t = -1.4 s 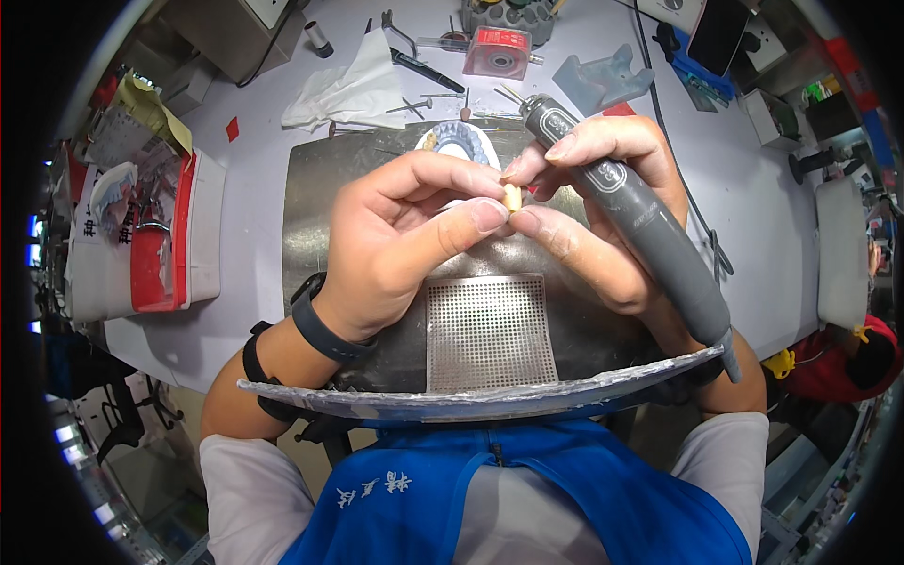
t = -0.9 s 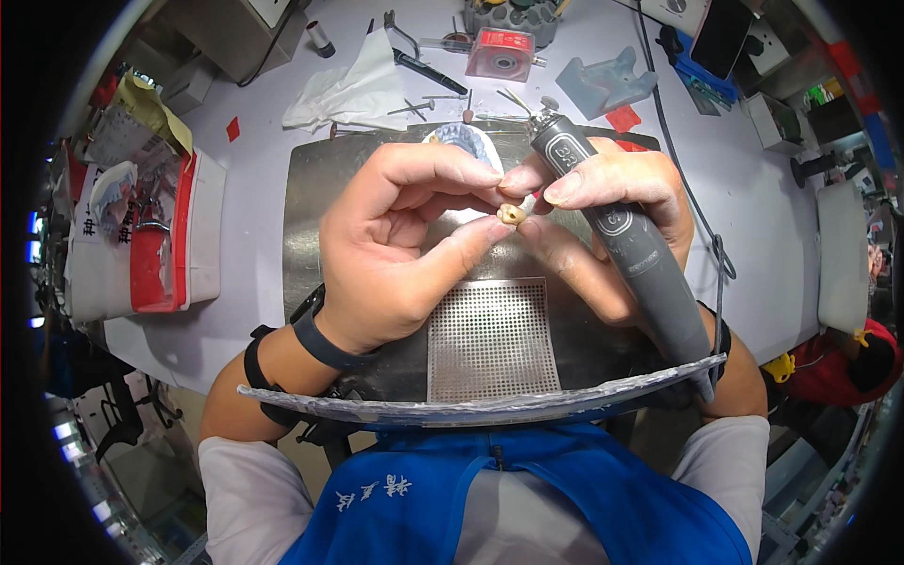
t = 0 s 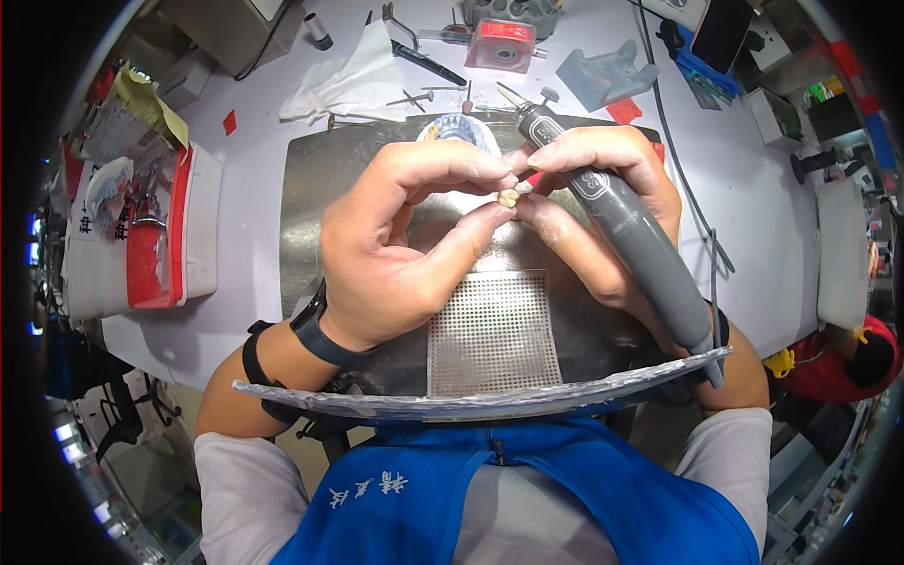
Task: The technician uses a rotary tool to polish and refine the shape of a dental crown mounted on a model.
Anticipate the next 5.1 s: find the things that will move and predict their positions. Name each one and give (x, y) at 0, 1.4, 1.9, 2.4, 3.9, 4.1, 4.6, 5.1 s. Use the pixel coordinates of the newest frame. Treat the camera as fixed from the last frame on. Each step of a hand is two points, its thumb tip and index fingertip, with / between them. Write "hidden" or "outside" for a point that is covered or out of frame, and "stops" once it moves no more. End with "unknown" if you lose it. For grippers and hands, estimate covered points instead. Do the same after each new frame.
gray rotary handpiece: (626, 233) (689, 229) (691, 234) (677, 228) (609, 67) (632, 66) stops
small ivory dental crown: (508, 198) (485, 184) (486, 195) (490, 193) (578, 246) stops
left hand: (490, 220)/(481, 163) (474, 198)/(488, 161) (485, 208)/(499, 161) (486, 203)/(502, 161) unknown
right hand: (546, 203)/(543, 163) (597, 212)/(592, 170) (606, 217)/(593, 195) (595, 207)/(584, 192) (642, 48)/(633, 95) (678, 94)/(661, 116) (635, 105)/(611, 118) (702, 124)/(686, 104)

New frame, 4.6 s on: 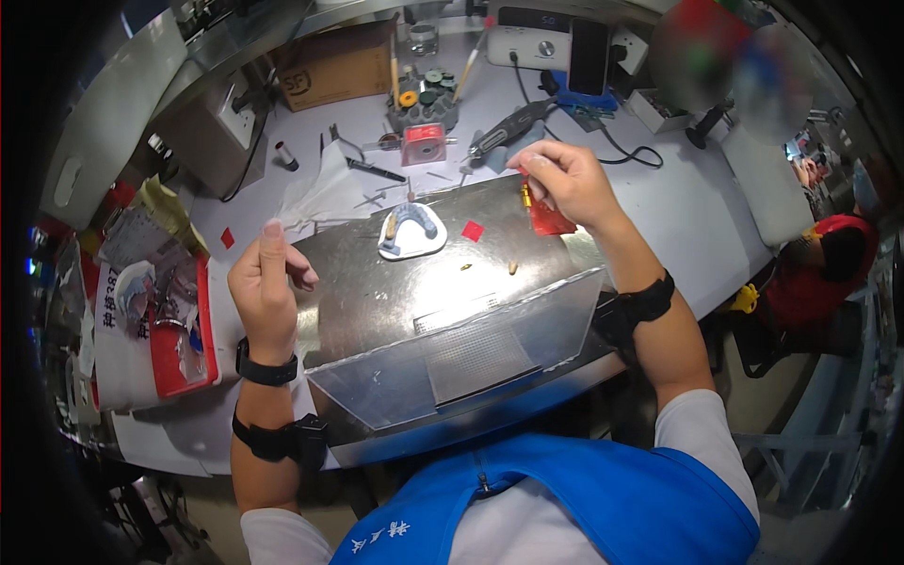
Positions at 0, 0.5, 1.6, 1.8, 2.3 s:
black smartphone: hidden hidden hidden outside (594, 372)
left hand: (276, 230)/(300, 263) (295, 238)/(305, 257) (340, 265)/(339, 296) (342, 267)/(347, 293) (280, 240)/(300, 231)
right hand: (524, 159)/(512, 174) (583, 149)/(567, 140) (464, 13)/outside outside (708, 470)/(673, 224)

